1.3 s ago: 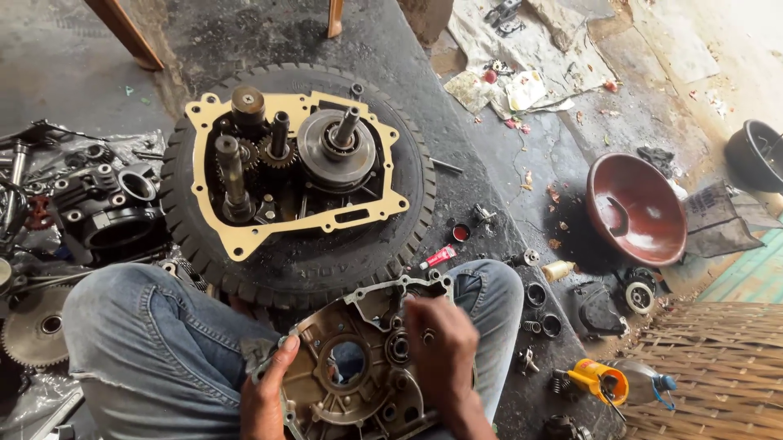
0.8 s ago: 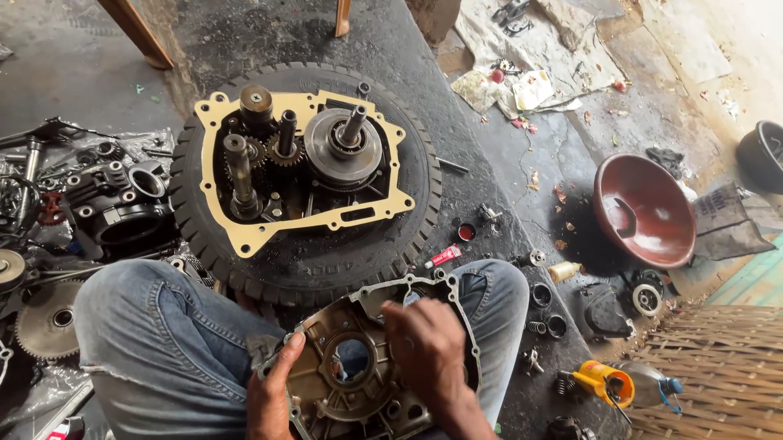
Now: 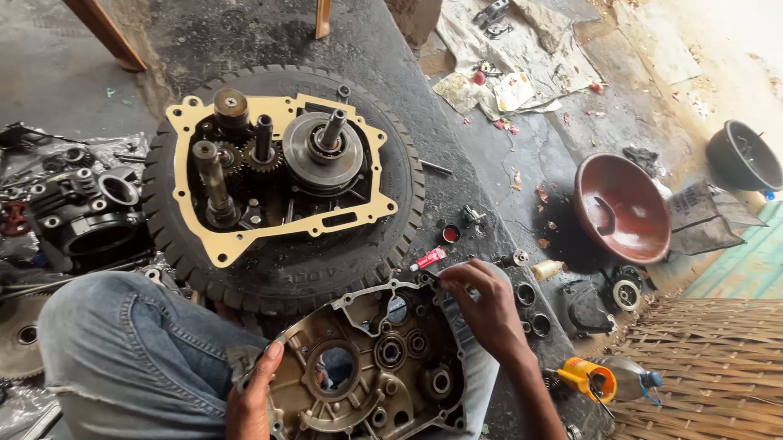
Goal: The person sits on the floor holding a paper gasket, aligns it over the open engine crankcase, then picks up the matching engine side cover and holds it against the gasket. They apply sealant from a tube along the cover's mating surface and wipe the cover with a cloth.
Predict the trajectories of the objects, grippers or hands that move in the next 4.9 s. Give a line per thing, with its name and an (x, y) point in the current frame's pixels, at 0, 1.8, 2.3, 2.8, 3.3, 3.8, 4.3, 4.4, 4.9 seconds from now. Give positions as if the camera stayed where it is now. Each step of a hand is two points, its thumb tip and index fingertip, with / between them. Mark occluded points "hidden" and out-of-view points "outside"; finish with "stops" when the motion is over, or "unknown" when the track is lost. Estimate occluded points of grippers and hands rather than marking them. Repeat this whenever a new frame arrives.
metal engine side cover: (367, 364) hidden hidden (439, 352) (408, 348) (407, 340) (398, 342) (391, 343) (385, 339)
purple utility knife: (450, 282) (466, 313) (575, 350) hidden hidden hidden hidden hidden hidden
right hand: (450, 282)/(446, 274) (470, 286)/(466, 273) (591, 323)/(587, 310) (540, 310)/(537, 306) (492, 345)/(493, 338) (542, 298)/(547, 286) (518, 345)/(522, 333) (505, 360)/(508, 350) (483, 354)/(490, 356)

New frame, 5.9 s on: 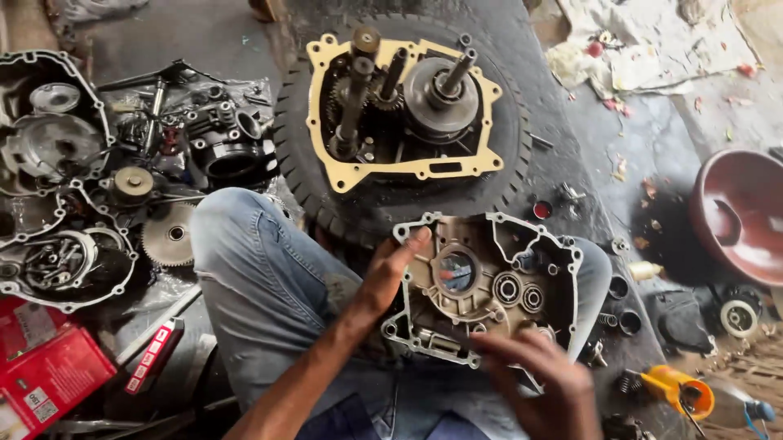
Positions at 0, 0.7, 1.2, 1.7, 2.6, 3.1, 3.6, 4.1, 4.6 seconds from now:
metal engine side cover: (487, 293) (491, 295) (491, 292) (493, 285) (481, 281) (478, 279) stops
purple utility knife: (540, 357) (404, 386) (375, 375) hidden hidden (435, 376) stops
left hand: (420, 232)/(436, 236) (409, 223)/(444, 239) (418, 232)/(449, 244) (423, 226)/(450, 240) (410, 269)/(432, 267) (404, 280)/(418, 266) (407, 277)/(418, 252) stops
right hand: (495, 359)/(485, 327) (422, 347)/(424, 331) (419, 371)/(434, 346) (411, 359)/(393, 344) (480, 408)/(465, 369) (438, 396)/(439, 354) (433, 392)/(437, 354) (433, 388)/(434, 351) (443, 392)/(434, 355)

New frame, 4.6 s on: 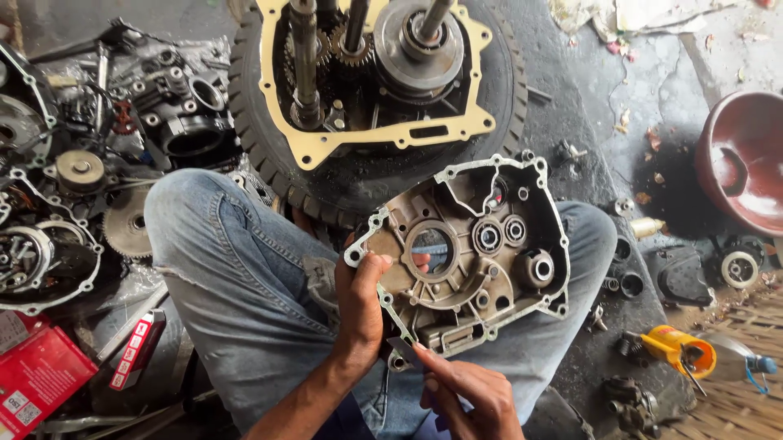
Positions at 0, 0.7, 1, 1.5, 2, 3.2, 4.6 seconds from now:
metal engine side cover: (461, 254) (461, 257) (463, 262) (464, 260) (463, 260) (473, 279) (525, 194)
purple utility knife: (418, 364) (424, 364) (423, 365) (417, 367) (412, 361) (565, 309) (565, 306)
left hand: (382, 258)/(402, 234) (381, 260)/(405, 237) (384, 263)/(397, 235) (384, 259)/(402, 239) (384, 260)/(398, 235) (426, 280)/(425, 262) (491, 190)/(494, 192)
right hand: (429, 381)/(417, 343) (444, 386)/(425, 344) (450, 388)/(424, 352) (425, 389)/(415, 356) (423, 378)/(413, 344) (578, 307)/(580, 284) (572, 307)/(566, 310)

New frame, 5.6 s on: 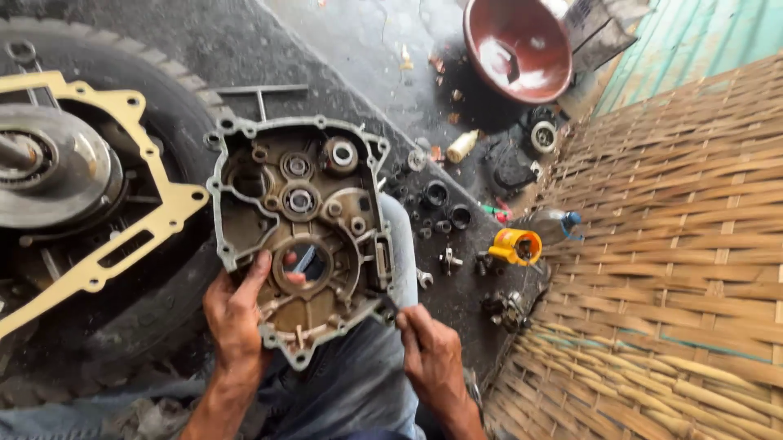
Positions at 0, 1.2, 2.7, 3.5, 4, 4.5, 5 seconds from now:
metal engine side cover: (302, 232) (309, 242) (307, 243) (309, 245) stops
purple utility knife: (396, 312) (394, 315) (431, 309) (421, 305) (398, 316) (396, 315) (412, 312)
right hand: (402, 319)/(405, 321) (397, 320)/(404, 319) (425, 303)/(430, 301) (422, 302)/(426, 301) (402, 314)/(410, 306) (404, 310)/(404, 303) (412, 308)/(416, 301)

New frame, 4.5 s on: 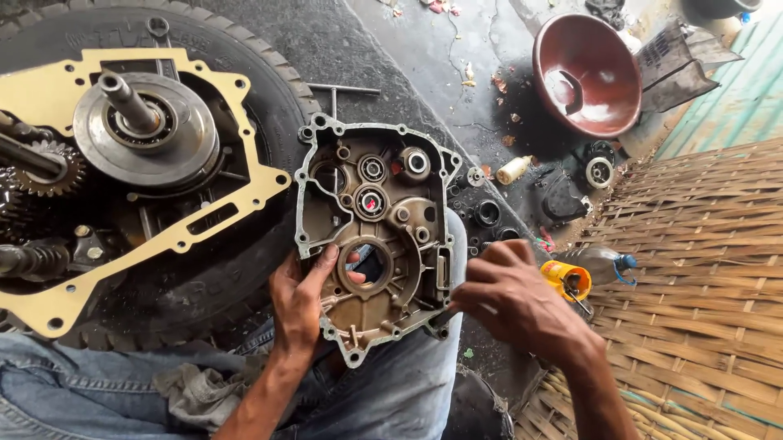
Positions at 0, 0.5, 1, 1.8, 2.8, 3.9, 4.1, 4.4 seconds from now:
metal engine side cover: (373, 235) (375, 237) (375, 239) (368, 249) (365, 247) (367, 239) (363, 249) (375, 266)
purple utility knife: (448, 314) (464, 313) (488, 320) (477, 356) stops
grey cloth rag: (198, 394) (198, 394) (198, 394) outside (412, 380) (440, 355) (467, 328) (346, 153)
left hand: (329, 248)/(340, 238) (330, 250)/(339, 240) (329, 249)/(339, 237) (332, 254)/(344, 244) (334, 245)/(344, 234) (332, 245)/(348, 240) (338, 249)/(346, 239) (347, 251)/(354, 245)
right hand: (458, 311)/(459, 303) (466, 310)/(471, 304) (499, 314)/(493, 306) outside/(287, 432) (433, 338)/(448, 332) (447, 372)/(453, 348) (492, 323)/(489, 300) (354, 151)/(344, 120)

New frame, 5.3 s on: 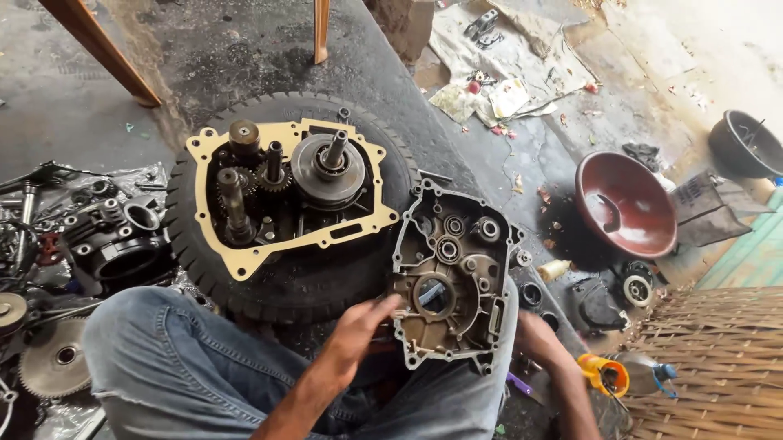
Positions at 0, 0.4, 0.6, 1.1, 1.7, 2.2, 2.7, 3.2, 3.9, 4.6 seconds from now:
red sealant tube: (483, 264) (502, 267) (511, 269) (550, 275) (396, 330) (405, 326) (460, 194) (439, 191) (428, 199) (435, 210)
left hand: (392, 302)/(405, 307) (318, 352)/(331, 352) (318, 365)/(329, 362) (416, 341)/(420, 308) (370, 311)/(377, 305) (365, 289)/(360, 313) (355, 347)/(340, 358) stops
right hand: (502, 332)/(500, 320) (482, 293)/(476, 281) (484, 286)/(474, 279) (553, 293)/(542, 277) (402, 353)/(397, 319) (415, 339)/(413, 314) (479, 185)/(469, 177) (454, 181)/(444, 174) (443, 188)/(438, 183) (449, 203)/(442, 194)

